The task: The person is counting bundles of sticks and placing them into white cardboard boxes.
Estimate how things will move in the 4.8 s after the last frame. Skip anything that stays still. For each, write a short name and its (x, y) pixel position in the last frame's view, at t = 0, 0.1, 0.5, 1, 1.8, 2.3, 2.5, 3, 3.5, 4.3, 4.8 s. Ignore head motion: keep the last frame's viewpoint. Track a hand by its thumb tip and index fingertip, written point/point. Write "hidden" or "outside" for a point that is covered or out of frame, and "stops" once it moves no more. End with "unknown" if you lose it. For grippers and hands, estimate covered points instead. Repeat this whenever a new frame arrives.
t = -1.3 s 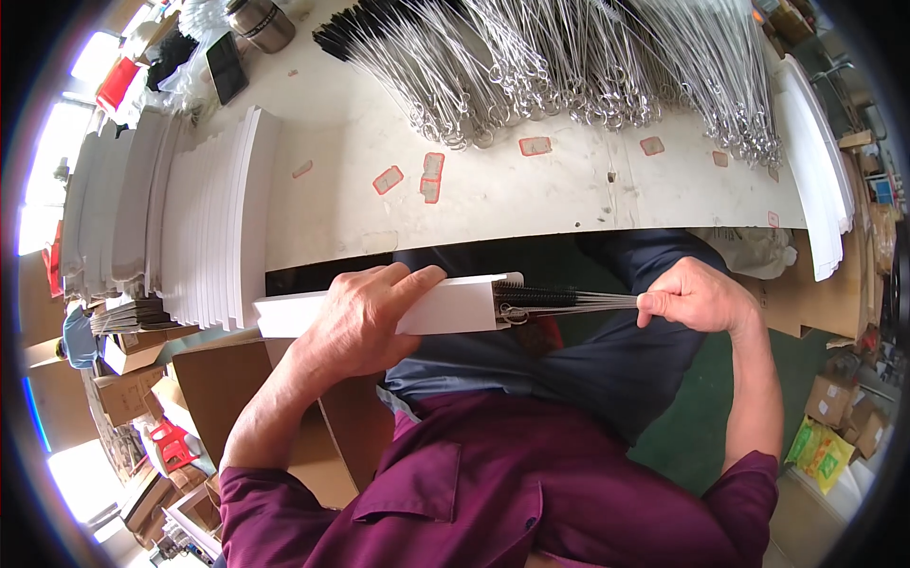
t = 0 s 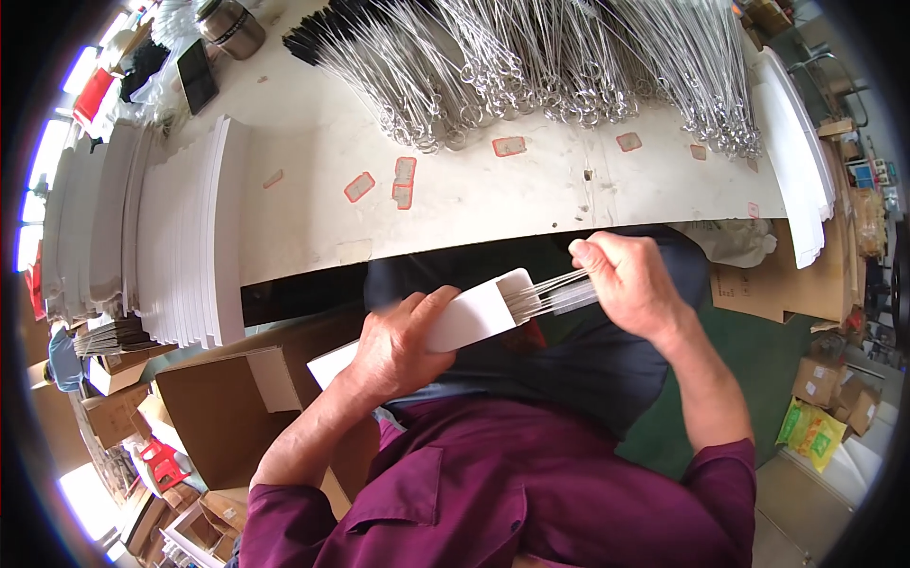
long white cardboard box: (424, 331) (431, 336) (427, 328) (425, 327) (424, 331) (427, 337) (427, 340) (433, 335) (453, 334) (463, 331) (470, 334)
bundle of wire-handled brushes: (543, 295) (538, 291) (525, 285) (524, 287) (521, 290) (515, 299) (511, 299) (505, 298) hidden hidden hidden
left hand: (445, 338)/(455, 291) (456, 341)/(469, 295) (448, 338)/(452, 287) (445, 338)/(453, 287) (442, 341)/(451, 290) (448, 346)/(457, 297) (448, 348)/(457, 299) (458, 351)/(452, 296) (495, 346)/(478, 282) (490, 342)/(475, 295) (489, 341)/(472, 302)
right hand: (576, 246)/(594, 265) (555, 245)/(567, 258) (547, 261)/(534, 248) (543, 260)/(536, 259) (534, 264)/(540, 273) (515, 295)/(525, 292) (510, 299)/(528, 289) (520, 309)/(514, 291) (510, 318)/(502, 312) (494, 316)/(491, 309) (482, 310)/(492, 316)

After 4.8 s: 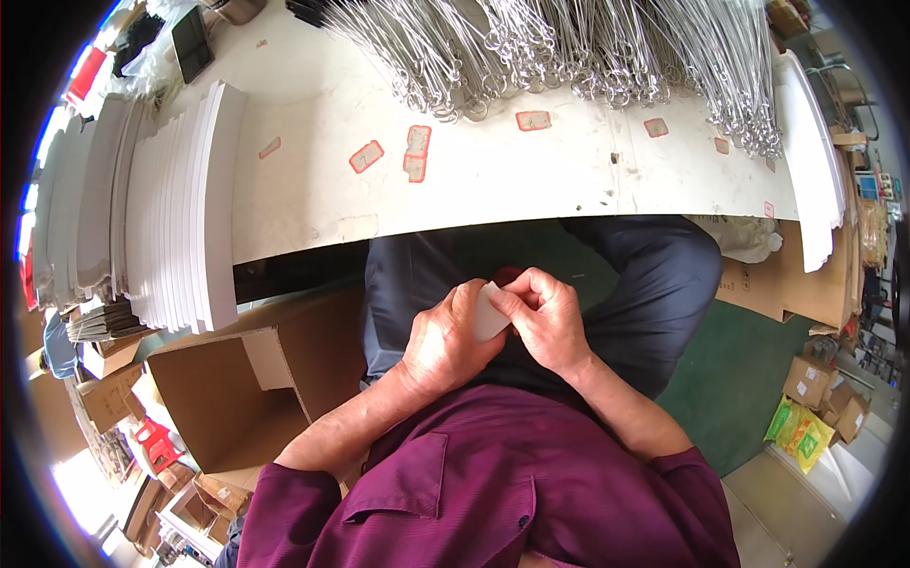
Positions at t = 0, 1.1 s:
right hand: (494, 294)/(503, 300) (496, 308)/(491, 274)

